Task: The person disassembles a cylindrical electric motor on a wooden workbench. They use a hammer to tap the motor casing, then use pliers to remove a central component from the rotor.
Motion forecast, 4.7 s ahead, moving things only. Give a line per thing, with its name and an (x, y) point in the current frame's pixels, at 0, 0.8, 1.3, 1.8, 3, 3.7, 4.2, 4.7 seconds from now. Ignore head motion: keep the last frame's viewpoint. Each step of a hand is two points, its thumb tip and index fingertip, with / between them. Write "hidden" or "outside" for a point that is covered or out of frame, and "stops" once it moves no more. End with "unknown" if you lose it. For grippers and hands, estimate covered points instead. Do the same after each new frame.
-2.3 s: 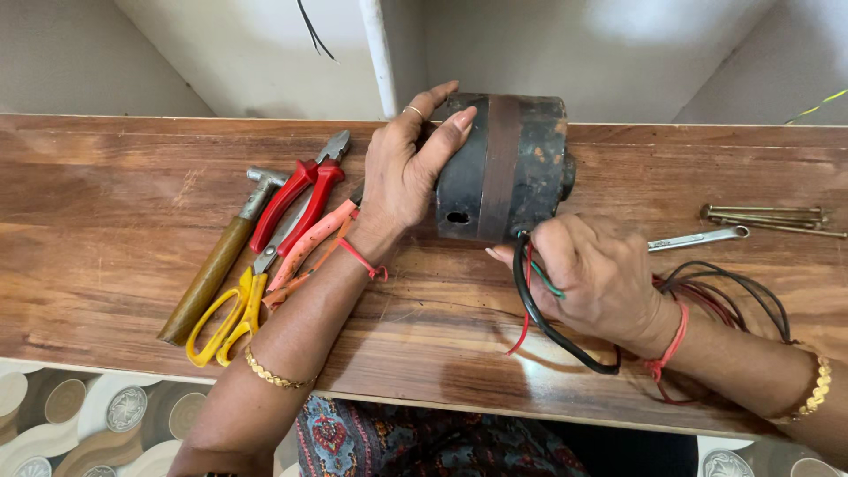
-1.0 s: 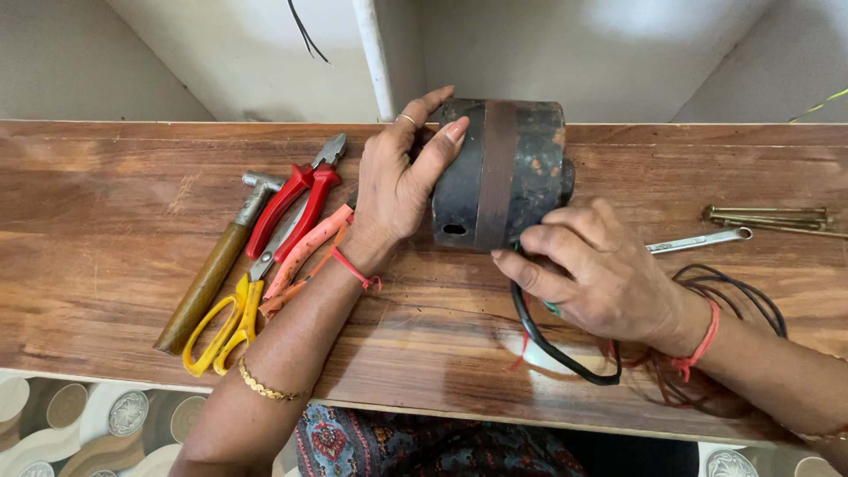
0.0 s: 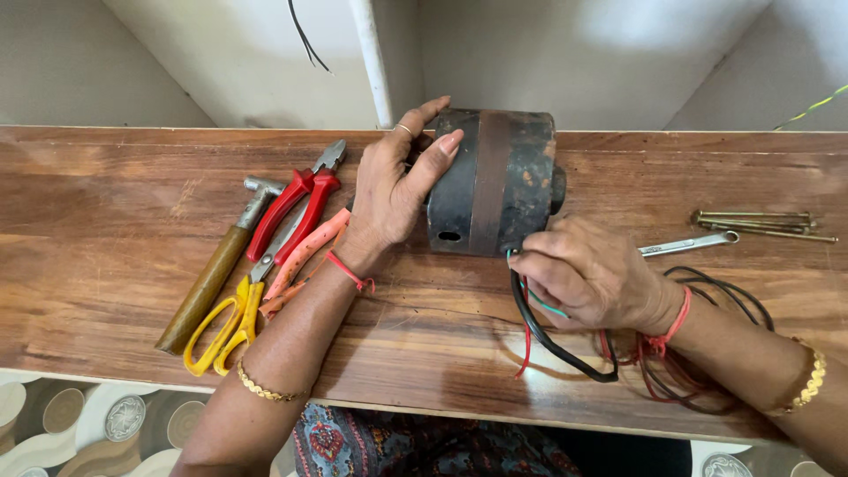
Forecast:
black cylindrical electric motor with attached wires: (492, 183) (497, 185) (501, 185) (502, 187) (503, 182) (500, 185) (501, 184) (500, 168)
hammer with wooden handle: (220, 265) (220, 265) (217, 255) (180, 262) (348, 288) (350, 293) (360, 297) (409, 282)
left hand: (456, 140)/(443, 100) (346, 161)/(317, 133) (238, 217)/(239, 203) (203, 193)/(214, 174) (345, 214)/(372, 210) (342, 212)/(373, 215) (370, 221)/(390, 238) (371, 228)/(370, 205)
right hand: (525, 274)/(524, 263) (589, 185)/(582, 156) (584, 172)/(578, 155) (581, 167)/(566, 159) (579, 163)/(569, 175) (573, 165)/(576, 184) (578, 166)/(581, 187) (592, 246)/(619, 168)

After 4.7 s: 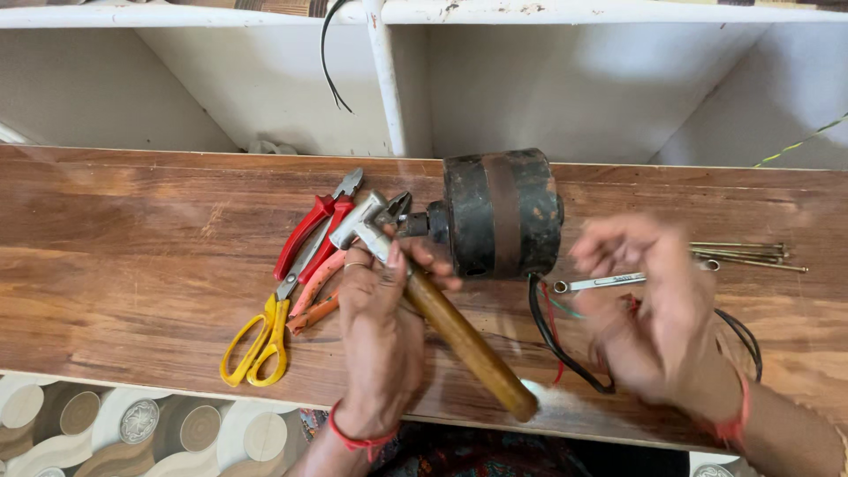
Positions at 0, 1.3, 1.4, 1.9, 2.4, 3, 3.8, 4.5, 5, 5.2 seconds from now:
black cylindrical electric motor with attached wires: (501, 215) (498, 212) (496, 212) (494, 212) (493, 206) (493, 208) (498, 251) (496, 249) (495, 237) (495, 228)
hammer with wooden handle: (435, 307) (609, 272) (613, 268) (638, 275) (625, 290) (635, 294) (653, 188) (684, 162) (636, 222) (630, 245)
left hand: (395, 257)/(394, 238) (516, 267)/(490, 144) (510, 269)/(499, 147) (503, 268)/(499, 148) (487, 264)/(490, 135) (487, 272)/(486, 137) (496, 332)/(482, 196) (494, 330)/(482, 192) (520, 306)/(479, 178) (510, 238)/(479, 158)
right hand: (572, 278)/(592, 218) (610, 312)/(606, 261) (614, 299)/(605, 247) (669, 327)/(657, 261) (645, 342)/(633, 279) (647, 336)/(634, 286) (670, 236)/(646, 173) (694, 185)/(661, 153) (626, 228)/(637, 210) (606, 247)/(623, 228)

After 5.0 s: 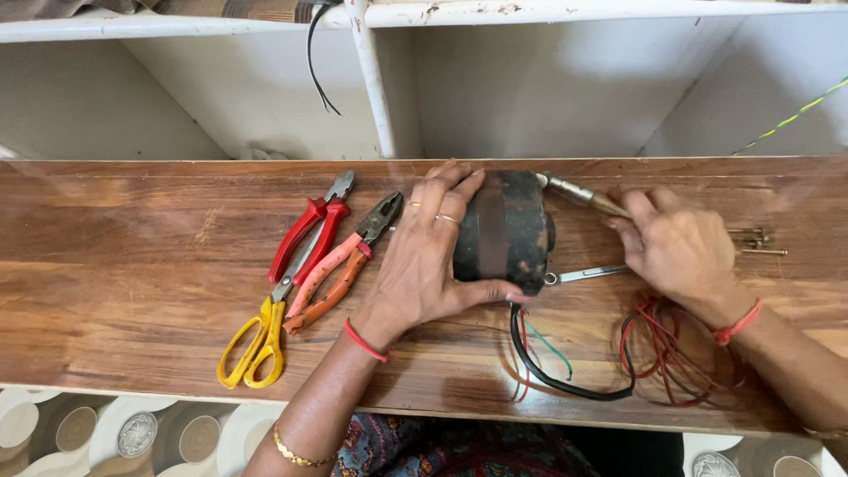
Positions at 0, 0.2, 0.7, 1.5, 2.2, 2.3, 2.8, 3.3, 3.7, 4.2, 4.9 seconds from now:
black cylindrical electric motor with attached wires: (490, 232) (490, 224) (494, 220) (489, 203) (487, 200) (491, 204) (494, 202) (493, 202) (490, 208) stops
hammer with wooden handle: (628, 215) (623, 237) hidden hidden (622, 231) (624, 233) (622, 229) (623, 229) (623, 229) (606, 235) (615, 233)
left hand: (517, 299)/(473, 175) (505, 232)/(472, 155) (475, 305)/(472, 140) (474, 254)/(459, 141) (478, 247)/(457, 139) (485, 250)/(459, 136) (471, 206)/(446, 136) (465, 204)/(445, 131) (413, 149)/(413, 119) (332, 172)/(317, 174) (307, 229)/(293, 208)
right hand: (618, 221)/(629, 203) (600, 241)/(616, 221) (536, 275)/(519, 143) (532, 231)/(520, 151) (575, 229)/(597, 210) (574, 227)/(600, 210) (575, 229)/(607, 209) (575, 232)/(601, 206) (574, 232)/(601, 206) (573, 198)/(580, 160) (555, 216)/(572, 196)

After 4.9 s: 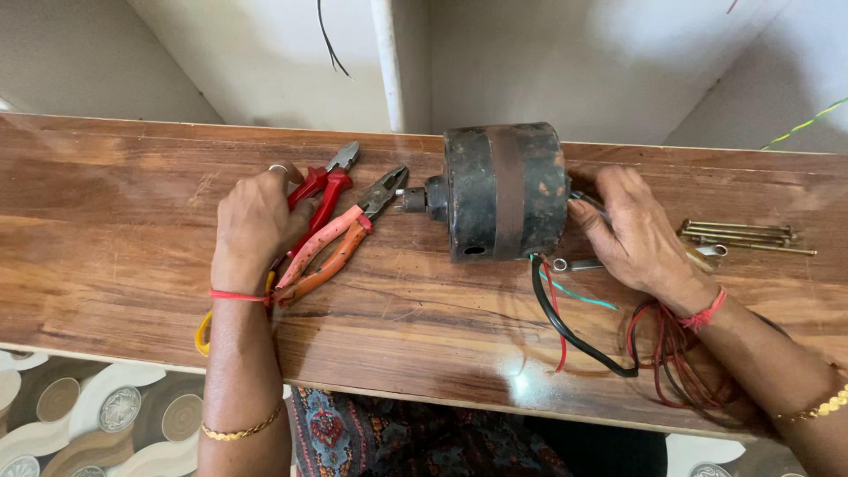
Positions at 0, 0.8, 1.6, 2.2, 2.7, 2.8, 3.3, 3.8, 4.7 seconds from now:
black cylindrical electric motor with attached wires: (505, 192) (505, 192) (505, 192) (505, 192) (497, 195) (494, 196) (491, 203) stops
hammer with wooden handle: (636, 229) (642, 232) (643, 229) (638, 231) (639, 223) (644, 216) (691, 180) (662, 95) (657, 103)
red-handled cutting pliers: (315, 193) (320, 193) (297, 198) (294, 207) stops
left hand: (310, 205)/(297, 183) (338, 204)/(301, 152) (314, 197)/(273, 149) (496, 296)/(452, 88) (551, 235)/(511, 121) (533, 239)/(525, 126) (512, 182)/(529, 132) (496, 133)/(522, 130) (496, 131)/(522, 130)
right hand: (572, 207)/(591, 188) (570, 216)/(596, 207) (583, 206)/(598, 189) (597, 226)/(617, 208) (609, 223)/(622, 203) (616, 202)/(633, 197) (639, 189)/(659, 183) (612, 111)/(594, 73) (613, 139)/(592, 101)

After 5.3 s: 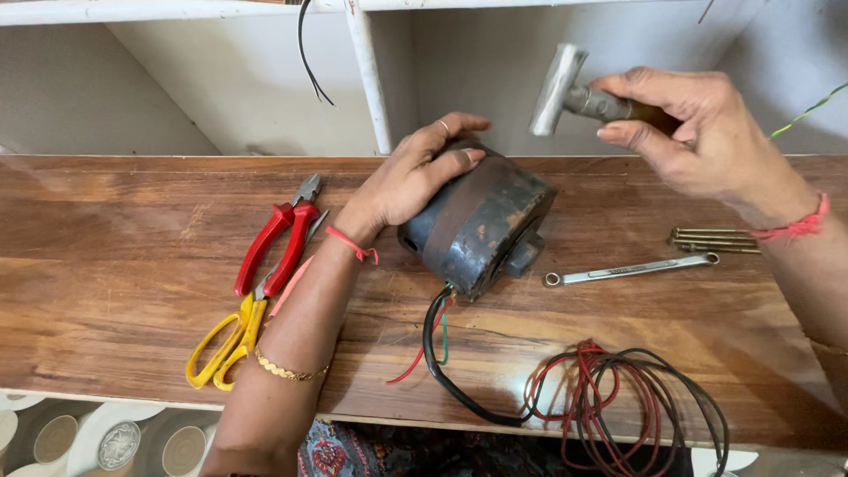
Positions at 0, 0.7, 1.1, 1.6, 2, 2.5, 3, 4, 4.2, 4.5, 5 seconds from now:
black cylindrical electric motor with attached wires: (474, 217) (464, 232) (466, 232) (464, 231) (466, 233) (489, 220) (496, 210) (500, 208) (497, 206) (496, 203) (489, 221)
hammer with wooden handle: (649, 115) (635, 159) (624, 171) (622, 160) (631, 169) (642, 159) (641, 168) (611, 117) (610, 123) (684, 138) (668, 240)
left hand: (473, 151)/(486, 126) (456, 166)/(466, 173) (453, 168)/(464, 176) (450, 172)/(465, 173) (451, 165)/(460, 177) (479, 153)/(486, 133) (459, 212)/(466, 158) (463, 194)/(467, 165) (463, 191)/(468, 169) (464, 194)/(467, 172) (466, 183)/(452, 190)
right hand: (609, 136)/(592, 102) (592, 165)/(586, 133) (589, 179)/(576, 147) (586, 185)/(573, 155) (587, 188)/(576, 157) (601, 165)/(599, 136) (597, 163)/(600, 136) (566, 171)/(527, 156) (574, 164)/(530, 153) (630, 147)/(629, 126) (621, 225)/(624, 220)

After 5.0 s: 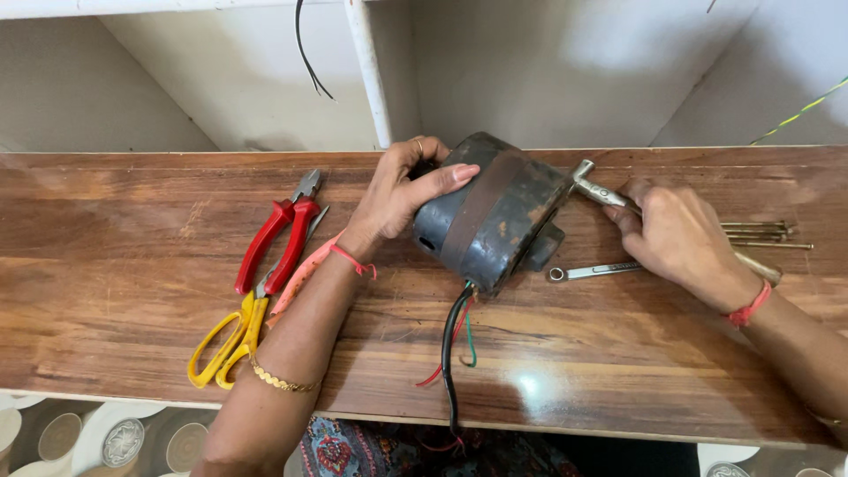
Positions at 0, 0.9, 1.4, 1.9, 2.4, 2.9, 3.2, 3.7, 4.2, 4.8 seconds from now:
black cylindrical electric motor with attached wires: (492, 212) (491, 212) (499, 203) (503, 196) (504, 204) (514, 222) (500, 225) (494, 224) (519, 268) (485, 212)
left hand: (469, 173)/(453, 181) (502, 182)/(466, 155) (492, 174)/(424, 138) (419, 243)/(432, 198) (424, 257)/(393, 180) (470, 268)/(587, 156) (470, 266)/(537, 132) (483, 271)/(520, 137) (517, 322)/(526, 200) (486, 166)/(497, 168)
right hand: (625, 216)/(627, 210) (486, 282)/(539, 154) (535, 242)/(523, 112) (547, 182)/(509, 114) (584, 178)/(571, 141) (565, 411)/(660, 321) (625, 407)/(636, 308) (601, 450)/(589, 387) outside/(643, 438) (682, 65)/(678, 58)

